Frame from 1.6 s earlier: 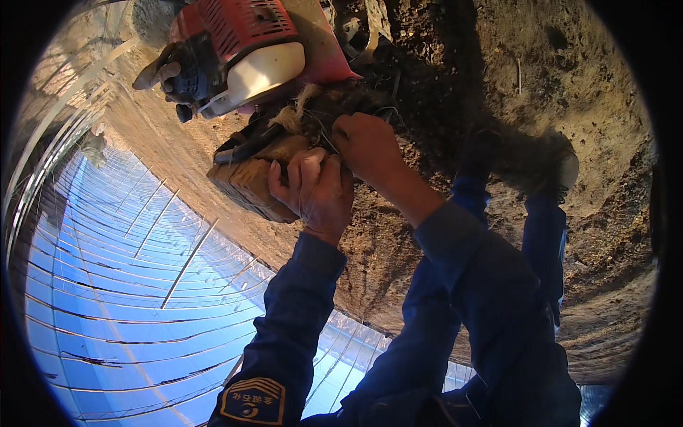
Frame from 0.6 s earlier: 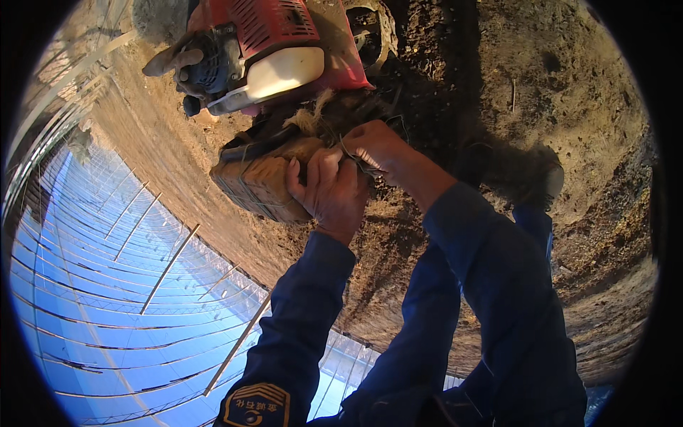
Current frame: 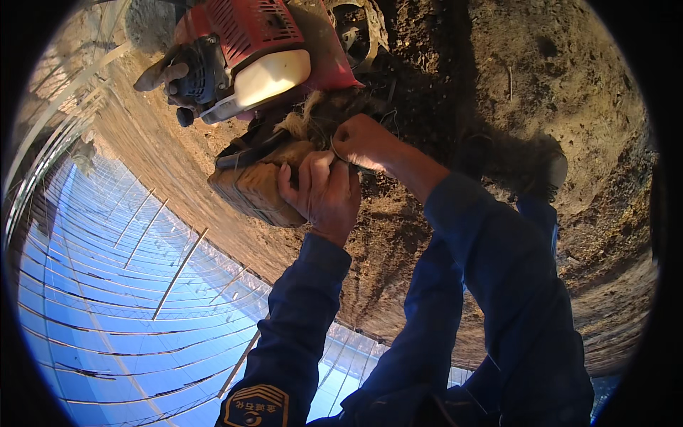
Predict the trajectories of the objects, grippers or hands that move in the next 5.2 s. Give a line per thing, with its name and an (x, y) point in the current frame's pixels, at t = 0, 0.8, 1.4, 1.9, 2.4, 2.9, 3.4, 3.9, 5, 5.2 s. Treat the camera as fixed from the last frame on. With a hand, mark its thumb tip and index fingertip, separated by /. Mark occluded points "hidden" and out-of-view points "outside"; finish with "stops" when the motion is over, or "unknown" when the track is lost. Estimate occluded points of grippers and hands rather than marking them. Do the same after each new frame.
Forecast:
thin pale wire: (334, 149) (339, 151) (340, 164) (356, 168) (351, 169) (358, 170) (360, 178) (339, 187) (358, 201) (358, 205)
left hand: (347, 167)/(345, 166) (345, 171)/(343, 166) (324, 191)/(319, 177) (320, 179)/(319, 171) (322, 176)/(320, 168) (324, 172)/(319, 168) (332, 180)/(328, 173) (320, 162)/(321, 150) (317, 185)/(327, 170) (319, 189)/(325, 177)
right hand: (332, 149)/(337, 153) (356, 158)/(353, 140) (348, 164)/(349, 170) (366, 168)/(372, 170) (336, 189)/(336, 190) (322, 211)/(321, 216) (307, 229)/(309, 229) (289, 217)/(289, 226) (293, 246)/(292, 260) (299, 249)/(298, 261)

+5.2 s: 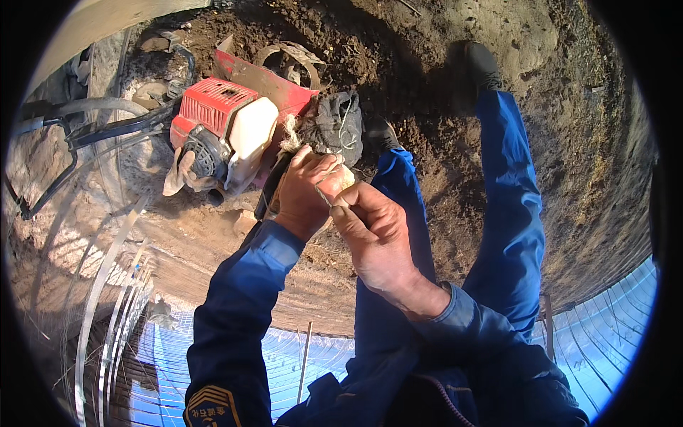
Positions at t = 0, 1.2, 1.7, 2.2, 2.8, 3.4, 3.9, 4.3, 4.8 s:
thin pale wire: (346, 141) (334, 145) (332, 121) (325, 99) (346, 147) (325, 153) (331, 157) stops
left hand: (340, 180)/(338, 168) (341, 177)/(336, 171) (337, 164)/(338, 169) (335, 162)/(338, 165) (338, 163)/(338, 159) (335, 163)/(333, 156) (338, 162)/(337, 156) (343, 153)/(338, 156) (328, 156)/(287, 182)
right hand: (331, 208)/(335, 217) (344, 179)/(341, 183) (347, 134)/(345, 134) (344, 94)/(342, 98) (355, 145)/(347, 138) (325, 146)/(326, 140) (333, 150)/(337, 151) (340, 154)/(343, 154) (336, 155)/(336, 163)

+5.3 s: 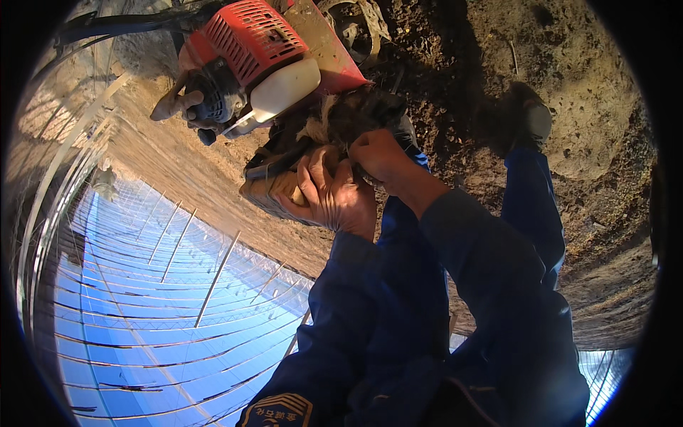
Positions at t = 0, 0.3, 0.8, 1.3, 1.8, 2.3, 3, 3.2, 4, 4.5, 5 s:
thin pale wire: (346, 148) (345, 147) (344, 147) (341, 146) (342, 147) (341, 146) (364, 162) (367, 160) (369, 160) (359, 156) (371, 158)
left hand: (358, 157)/(351, 156) (355, 160)/(344, 160) (349, 162)/(290, 173) (354, 161)/(348, 158) (354, 160)/(354, 162) (351, 162)/(351, 159) (340, 156)/(343, 162) (339, 158)/(341, 165) (343, 191)/(345, 174) (340, 186)/(344, 178) (344, 188)/(343, 182)
right hand: (348, 153)/(347, 158) (359, 151)/(360, 149) (351, 152)/(351, 153) (347, 155)/(350, 159) (345, 151)/(345, 159) (346, 152)/(351, 152) (370, 189)/(374, 186) (366, 200)/(371, 197) (385, 163)/(380, 169) (365, 180)/(363, 182) (359, 203)/(358, 197)

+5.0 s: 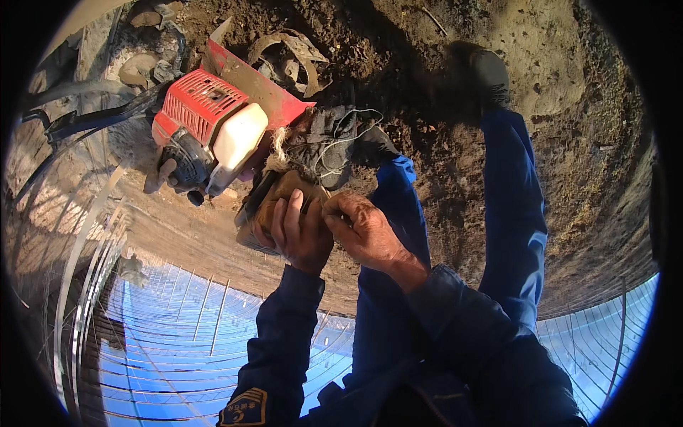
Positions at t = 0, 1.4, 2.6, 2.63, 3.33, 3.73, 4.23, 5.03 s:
left hand: (320, 208)/(317, 203) (315, 212)/(321, 206) (318, 211)/(323, 206) (320, 212)/(323, 206) (335, 234)/(298, 213) (243, 232)/(221, 219) (242, 244)/(236, 218) (236, 245)/(236, 217)
right hand: (328, 215)/(329, 211) (342, 160)/(350, 160) (347, 199)/(350, 192) (348, 202)/(351, 198) (397, 185)/(395, 180) (363, 98)/(362, 99) (272, 72)/(278, 70) (298, 69)/(305, 79)

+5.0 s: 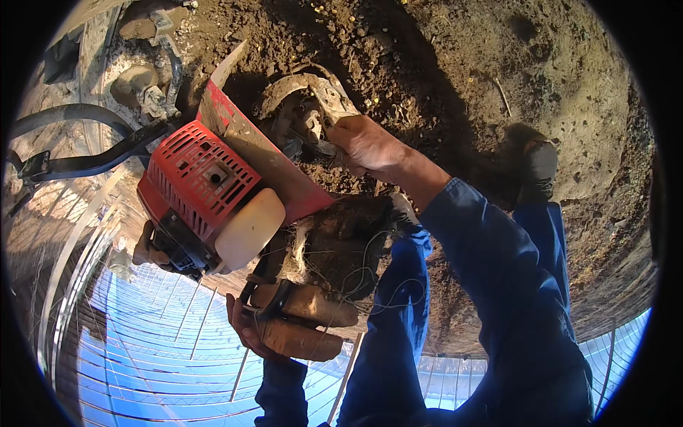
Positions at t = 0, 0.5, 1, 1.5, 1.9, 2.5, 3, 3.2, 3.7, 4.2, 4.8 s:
left hand: (241, 333)/(240, 298) (241, 333)/(237, 299) (241, 339)/(242, 301) (240, 343)/(242, 307) (238, 342)/(243, 306) (240, 340)/(244, 306) (242, 341)/(246, 308) (242, 342)/(245, 308) (240, 341)/(244, 309) (236, 341)/(240, 311) (243, 325)/(238, 316)

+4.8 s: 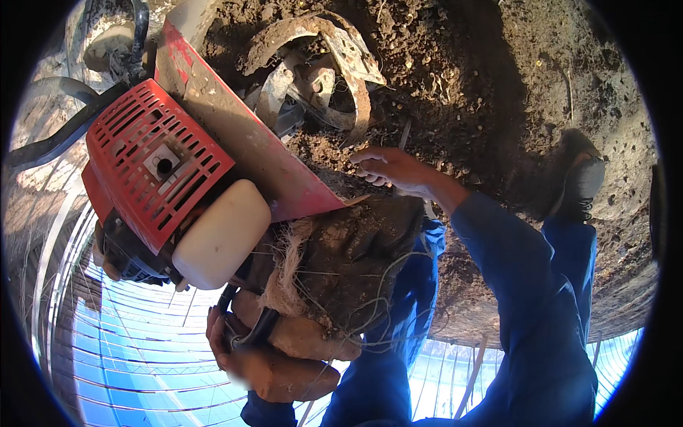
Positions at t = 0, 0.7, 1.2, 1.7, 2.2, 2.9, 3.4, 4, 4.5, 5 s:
red mini tiller weighted with bricks: (158, 163) (146, 194) (135, 200) (140, 193) (138, 191) (132, 196) (132, 197) (141, 193) stops
left hand: (223, 334)/(219, 322) (214, 325)/(211, 320) (213, 318)/(209, 314) (212, 314)/(207, 310) (214, 314)/(208, 309) (210, 310)/(203, 305) (210, 312)/(201, 307) (211, 312)/(201, 308) (213, 320)/(201, 315) (216, 315)/(204, 310)
right hand: (359, 161)/(353, 161) (306, 114)/(305, 112) (294, 110)/(300, 111) (299, 123)/(303, 126) (293, 118)/(301, 107) (297, 115)/(301, 103) (293, 119)/(295, 103) (300, 125)/(299, 112) (300, 146)/(298, 154) (288, 106)/(290, 100)

